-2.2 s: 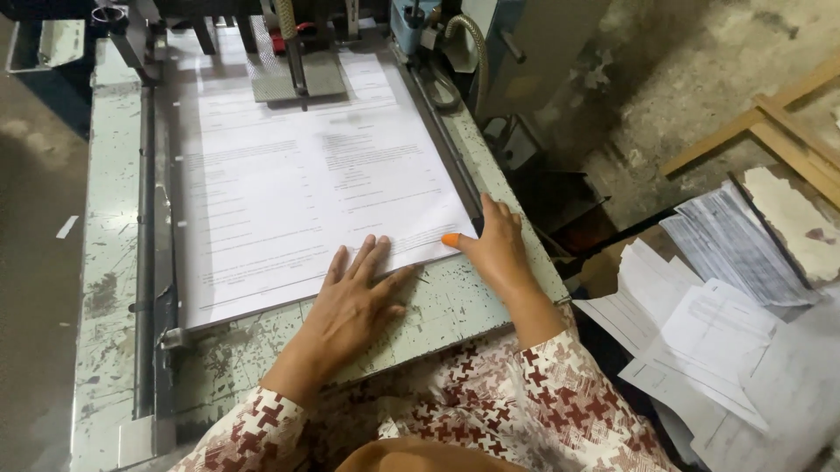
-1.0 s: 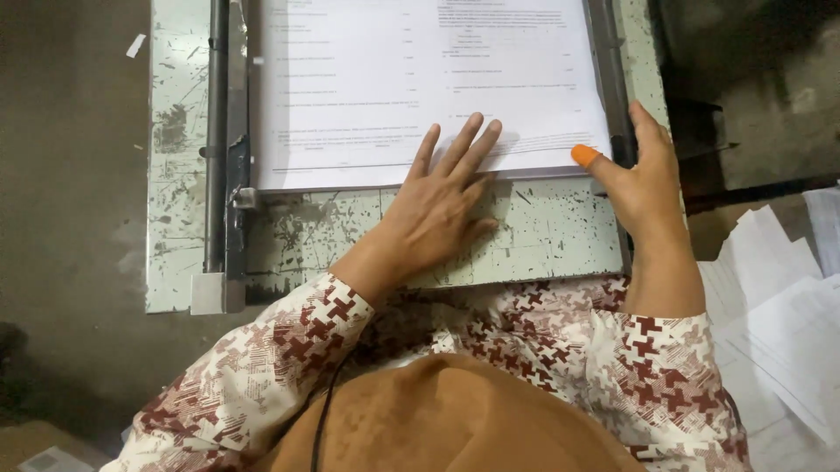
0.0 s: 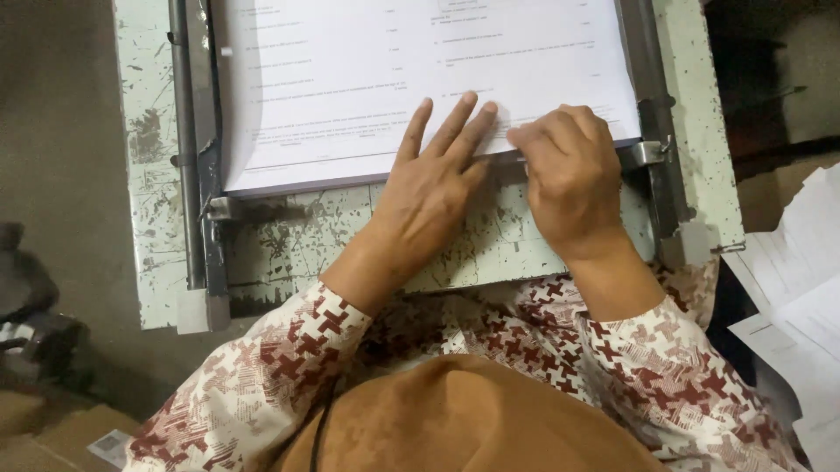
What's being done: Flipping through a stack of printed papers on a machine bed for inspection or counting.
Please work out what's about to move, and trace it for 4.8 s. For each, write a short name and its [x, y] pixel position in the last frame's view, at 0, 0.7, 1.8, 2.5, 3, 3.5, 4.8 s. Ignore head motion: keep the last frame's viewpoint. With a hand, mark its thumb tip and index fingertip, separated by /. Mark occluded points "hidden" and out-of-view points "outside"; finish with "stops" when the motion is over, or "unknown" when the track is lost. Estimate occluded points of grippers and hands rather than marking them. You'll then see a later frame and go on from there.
stack of printed white paper sheets: [423, 76] [427, 60] [440, 59] [440, 47] [433, 53] [444, 6] outside
left hand: [464, 180]/[479, 179] [462, 170]/[508, 138] outside outside outside [283, 269]/[261, 156] [497, 224]/[519, 167]
right hand: [532, 127]/[513, 134] [511, 113]/[503, 107] [493, 168]/[492, 126] [489, 169]/[488, 126] [509, 170]/[485, 126] [502, 171]/[491, 126] [581, 125]/[669, 40]

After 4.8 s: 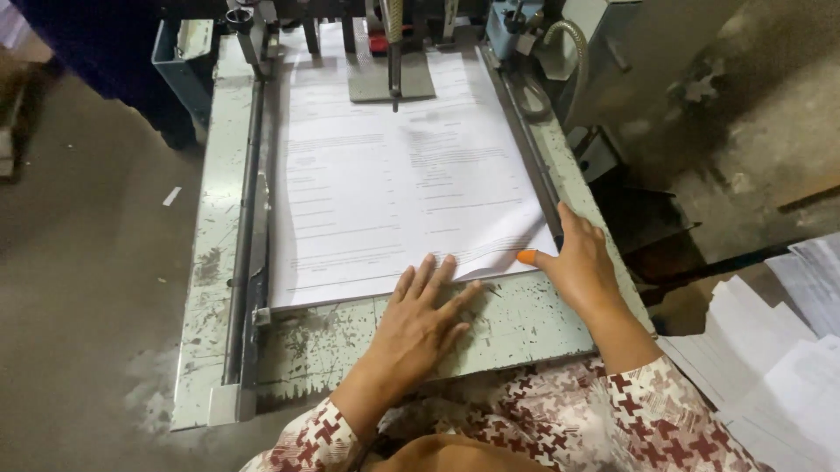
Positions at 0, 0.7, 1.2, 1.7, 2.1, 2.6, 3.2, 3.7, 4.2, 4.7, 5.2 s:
stack of printed white paper sheets: [400, 170] [400, 175] [407, 203] [408, 209] [411, 211] [412, 212] [414, 207] [404, 176] [400, 172] [405, 185] [412, 194]
left hand: [470, 320]/[482, 280] [466, 320]/[460, 269] [467, 318]/[457, 267] [466, 317]/[461, 274] [467, 318]/[466, 270] [467, 314]/[460, 265] [466, 315]/[477, 276] [462, 317]/[459, 278] [457, 312]/[456, 276] [457, 307]/[450, 270] [463, 311]/[460, 269]
right hand: [520, 253]/[564, 202] [526, 255]/[559, 199] [531, 258]/[553, 205] [521, 253]/[558, 204] [528, 259]/[555, 204] [530, 255]/[555, 204] [518, 247]/[558, 203] [534, 263]/[559, 208] [512, 257]/[531, 207] [444, 346]/[428, 293] [409, 436]/[381, 352]

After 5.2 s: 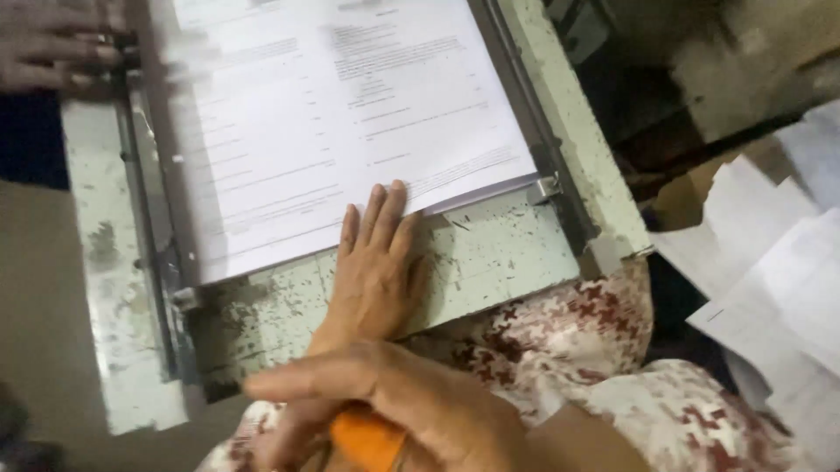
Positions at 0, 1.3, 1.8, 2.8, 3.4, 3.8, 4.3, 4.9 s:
stack of printed white paper sheets: [339, 111] [353, 144] [350, 142] [350, 137] [350, 126] [342, 128] [347, 138] [353, 139]
left hand: [427, 254]/[418, 204] [424, 247]/[414, 207] [385, 261]/[416, 187] [399, 250]/[414, 205] [405, 236]/[416, 193] [400, 235]/[418, 189] [388, 240]/[416, 196] [406, 233]/[409, 184]

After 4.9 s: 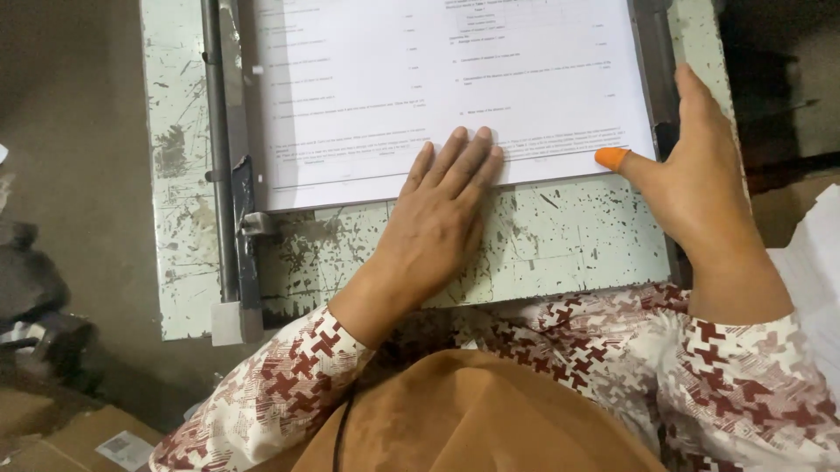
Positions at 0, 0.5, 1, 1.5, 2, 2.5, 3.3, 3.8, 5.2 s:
stack of printed white paper sheets: [449, 85] [448, 88] [461, 11] [459, 10] [454, 22] [446, 82] stops
left hand: [490, 202]/[502, 148] [491, 205]/[504, 148] [503, 220]/[550, 177] [509, 219]/[551, 183] [484, 215]/[523, 177] [492, 210]/[510, 157] [499, 218]/[522, 168] [499, 219]/[530, 167] [504, 228]/[539, 180]
right hand: [609, 153]/[693, 65] [613, 146]/[687, 47] [624, 139]/[708, 34] [610, 146]/[696, 39] [606, 132]/[698, 46] [598, 134]/[682, 50] [590, 139]/[686, 42] [597, 155]/[683, 43] [584, 149]/[681, 45]

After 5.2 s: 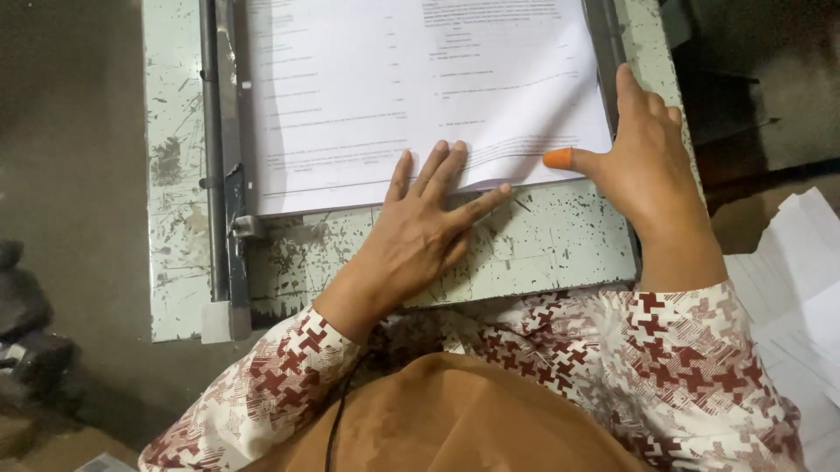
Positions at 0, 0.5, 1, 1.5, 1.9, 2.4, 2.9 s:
stack of printed white paper sheets: [423, 89] [427, 91] [427, 88] [426, 89] [422, 54] [418, 43] [423, 50]
right hand: [550, 156]/[631, 64] [558, 164]/[632, 66] [553, 156]/[635, 63] [552, 161]/[636, 62] [549, 157]/[637, 63] [566, 165]/[638, 70] [569, 172]/[639, 72]

